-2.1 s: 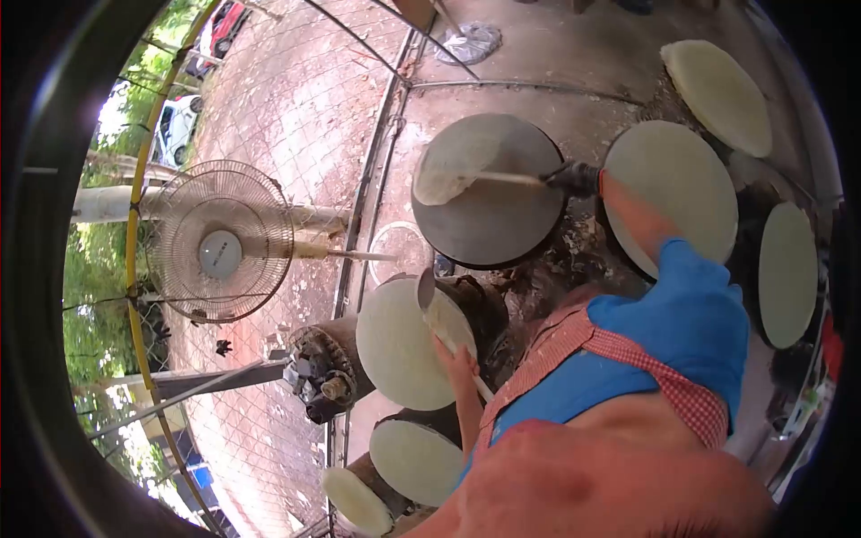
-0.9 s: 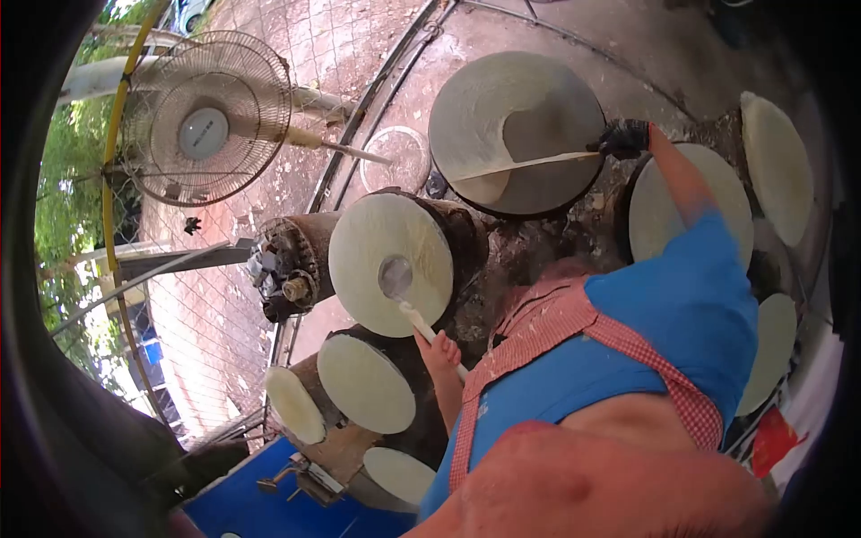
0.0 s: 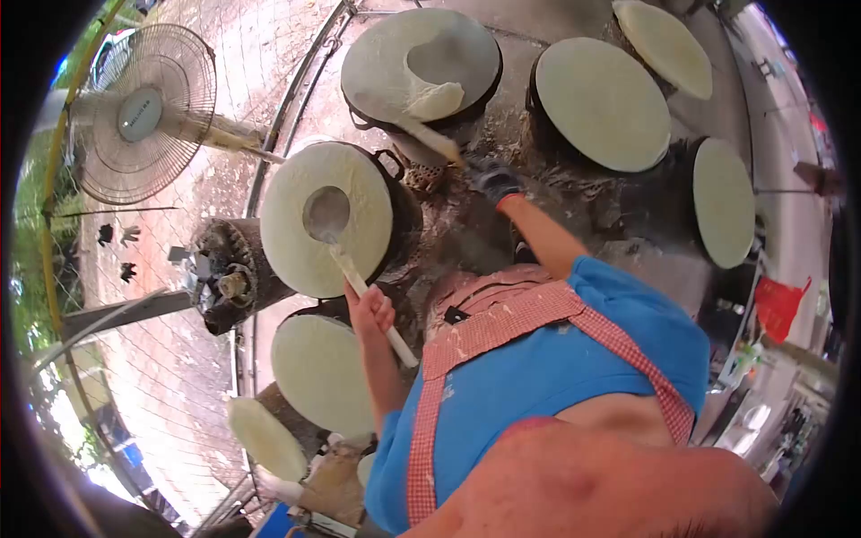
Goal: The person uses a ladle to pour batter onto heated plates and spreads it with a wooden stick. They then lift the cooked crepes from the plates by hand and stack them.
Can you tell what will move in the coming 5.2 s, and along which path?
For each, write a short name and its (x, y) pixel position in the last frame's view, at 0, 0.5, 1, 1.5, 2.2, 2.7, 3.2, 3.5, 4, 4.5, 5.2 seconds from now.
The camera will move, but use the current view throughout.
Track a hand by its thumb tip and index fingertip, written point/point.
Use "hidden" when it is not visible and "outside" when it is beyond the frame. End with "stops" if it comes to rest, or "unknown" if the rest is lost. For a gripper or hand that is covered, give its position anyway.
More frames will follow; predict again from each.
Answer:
metal ladle with pale handle: (342, 260) (342, 288) (370, 233) (364, 236) (352, 241) (355, 153) (387, 143) (403, 185) (464, 375) (493, 397) (664, 325)
flat wooden spreading stick: (422, 134) (474, 100) (482, 73) (466, 7) (481, 31) (460, 71) (445, 94) (416, 122) (396, 265) (495, 284) (731, 312)
left hand: (375, 289)/(349, 270) (375, 322)/(360, 304) (388, 264)/(387, 280) (390, 268)/(385, 260) (366, 272)/(369, 288) (363, 165)/(358, 181) (387, 139)/(394, 162) (404, 199)/(411, 193) (478, 377)/(480, 372) (497, 409)/(505, 405) (650, 335)/(666, 336)
right hand: (481, 169)/(474, 156) (506, 137)/(509, 135) (512, 99)/(509, 100) (478, 49)/(480, 51) (514, 68)/(508, 68) (512, 84)/(511, 80) (518, 153)/(515, 142) (517, 173)/(508, 155) (456, 243)/(449, 232) (557, 295)/(557, 286) (718, 358)/(722, 357)

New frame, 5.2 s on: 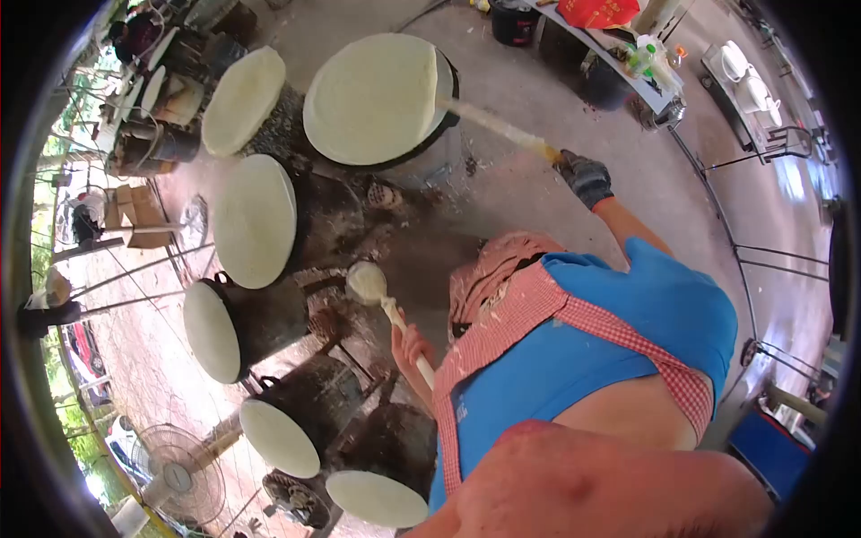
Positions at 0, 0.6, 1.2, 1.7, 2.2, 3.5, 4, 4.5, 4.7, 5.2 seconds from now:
metal ladle with pale handle: (390, 309) (373, 311) (361, 332) (309, 330) (265, 327) (508, 423) (613, 374) (657, 488) outside (603, 533)
flat wooden spreading stick: (500, 128) (387, 187) outside hidden hidden (381, 436) (585, 424) (599, 467) outside (538, 486)
thin round crepe: (377, 100) (375, 99) (362, 2) (275, 44) (213, 89) (240, 106) stops
left hand: (393, 330)/(403, 312) (384, 333)/(388, 313) (368, 345)/(370, 330) unknown
right hand: (559, 168)/(567, 154) (429, 135)/(421, 127) outside unknown

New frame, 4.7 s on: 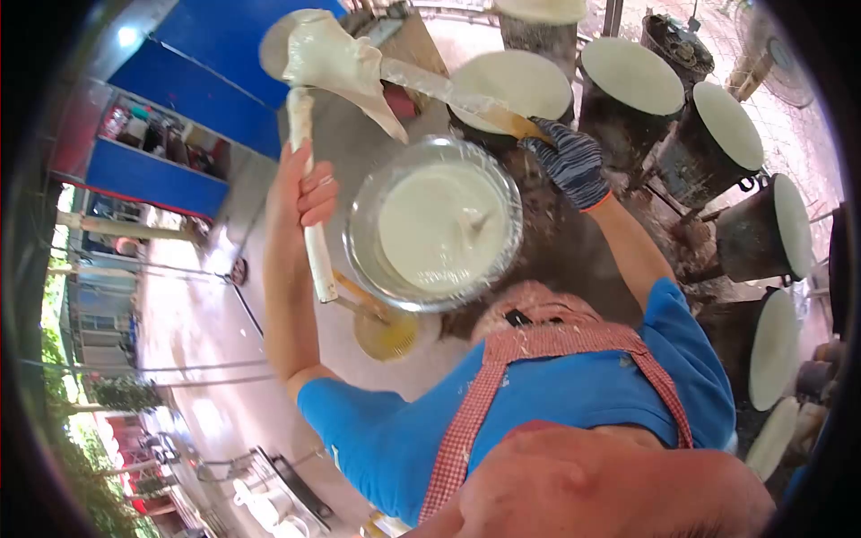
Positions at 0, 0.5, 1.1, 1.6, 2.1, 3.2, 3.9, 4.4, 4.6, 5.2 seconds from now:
metal ladle with pale handle: (300, 114) (468, 115) (723, 452) (724, 485) (739, 438) (728, 402) (708, 363) (704, 352) (703, 350) (696, 323)
flat wooden spreading stick: (451, 94) (565, 170) (631, 507) (665, 526) (706, 486) (693, 484) (706, 482) (693, 471) (718, 463) (678, 463)
left hand: (312, 147)/(314, 144) (453, 153)/(442, 177) (721, 440)/(717, 442) (712, 469)/(725, 477) (727, 424)/(741, 429) (711, 395)/(730, 395) (688, 372)/(705, 358) (684, 366)/(698, 346) (684, 365)/(699, 345) (678, 334)/(692, 318)
right hand: (532, 149)/(540, 129) (597, 258)/(604, 257) (586, 516)/(576, 520) (636, 515)/(635, 513) (667, 491)/(664, 495) (656, 513)/(651, 511) (664, 517)/(664, 511) (658, 514)/(658, 507) (677, 503)/(679, 498) (640, 517)/(639, 513)

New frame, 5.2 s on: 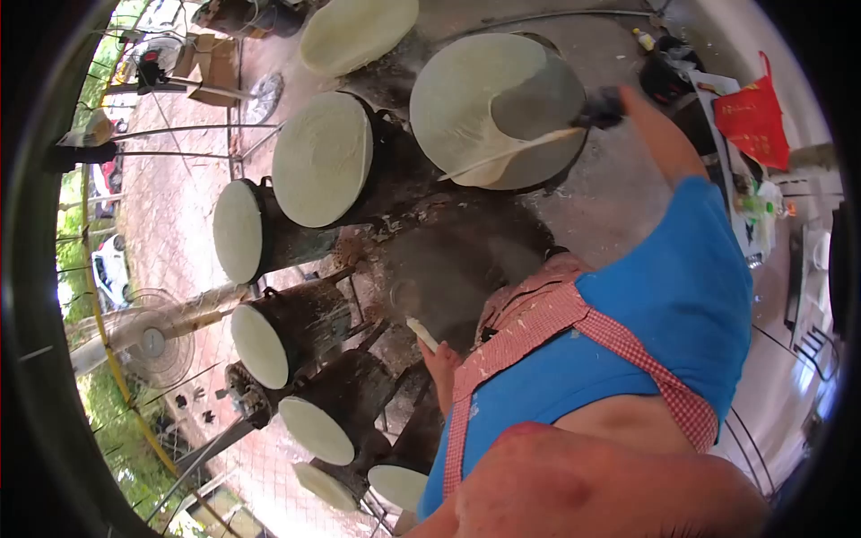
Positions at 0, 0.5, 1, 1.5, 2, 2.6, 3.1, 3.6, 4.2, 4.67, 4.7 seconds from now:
metal ladle with pale handle: (418, 328) (393, 322) (378, 352) (423, 315) (448, 296) (413, 305) (414, 263) (471, 182) (376, 289) (358, 332) (358, 333)
flat wooden spreading stick: (509, 155) (478, 195) (531, 190) (574, 130) (539, 48) (523, 154) (542, 127) (538, 176) (417, 194) (392, 224) (386, 225)
left hand: (444, 342)/(419, 331) (410, 349)/(394, 327) (397, 383)/(399, 391) (429, 343)/(426, 356) (454, 323)/(448, 338) (419, 317)/(415, 331) (415, 279)/(411, 294) (492, 193)/(483, 190) (380, 300)/(382, 322) (363, 339)/(367, 354) (361, 339)/(366, 355)
right hand: (588, 124)/(586, 127) (525, 252)/(532, 237) (552, 230)/(555, 223) (587, 203)/(589, 194) (572, 97)/(576, 95) (553, 199)/(551, 188) (589, 157)/(585, 142) (572, 225)/(573, 208) (494, 241)/(496, 217) (457, 239)/(455, 216) (453, 239)/(451, 216)

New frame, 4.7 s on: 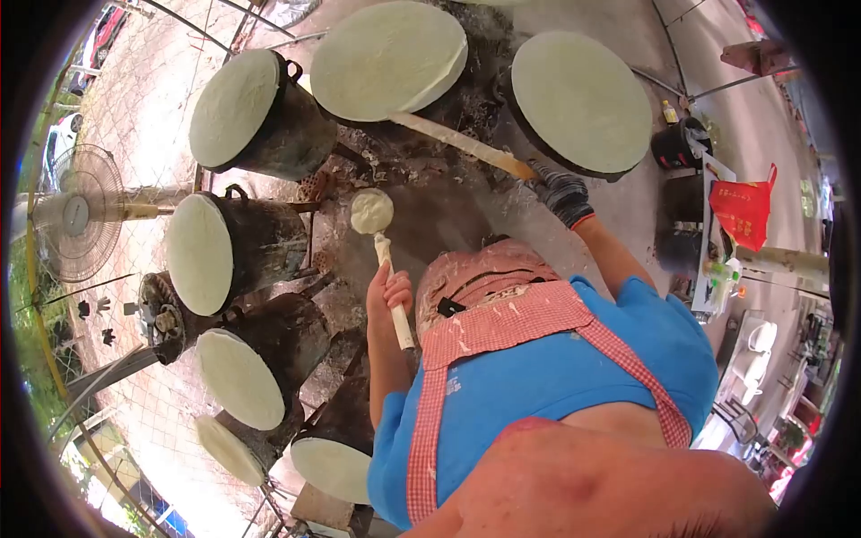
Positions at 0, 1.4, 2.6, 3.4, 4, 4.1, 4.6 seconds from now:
metal ladle with pale handle: (383, 250) (351, 206) (323, 182) (306, 357) (298, 329) (299, 335) (311, 359)
flat wooden spreading stick: (460, 143) hidden hidden (241, 240) (235, 302) (217, 294) (96, 232)
thin round crepe: (389, 61) outside outside outside stops
thin round crepe: (199, 254) (199, 254) (199, 254) (199, 254) (196, 258) (195, 259) (129, 236)
left hand: (383, 261)/(387, 281) (356, 221)/(358, 240) (330, 195)/(338, 201) (317, 362)/(327, 371) (309, 335)/(320, 346) (309, 340)/(321, 350) (324, 360)/(334, 366)
right hand: (532, 182)/(534, 161) outside outside (277, 201)/(272, 187) (221, 243)/(218, 246) (204, 242)/(203, 242) (102, 221)/(102, 215)

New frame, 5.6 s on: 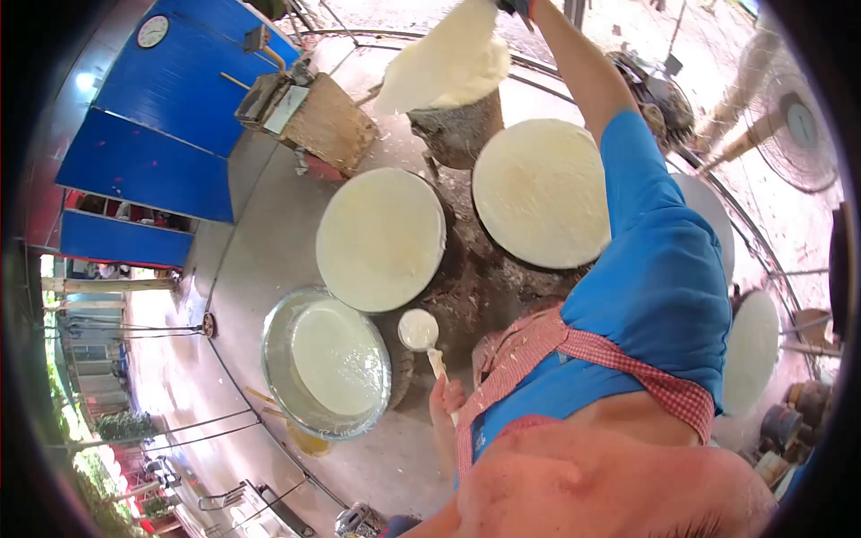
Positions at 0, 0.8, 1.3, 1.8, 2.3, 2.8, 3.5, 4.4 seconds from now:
metal ladle with pale handle: hidden (411, 341) (343, 398) (334, 412) (171, 483) (295, 419) (724, 272) (651, 238)
flat wooden spreading stick: hidden (460, 42) (338, 328) (360, 383) (201, 390) (375, 380) (739, 349) (718, 246)

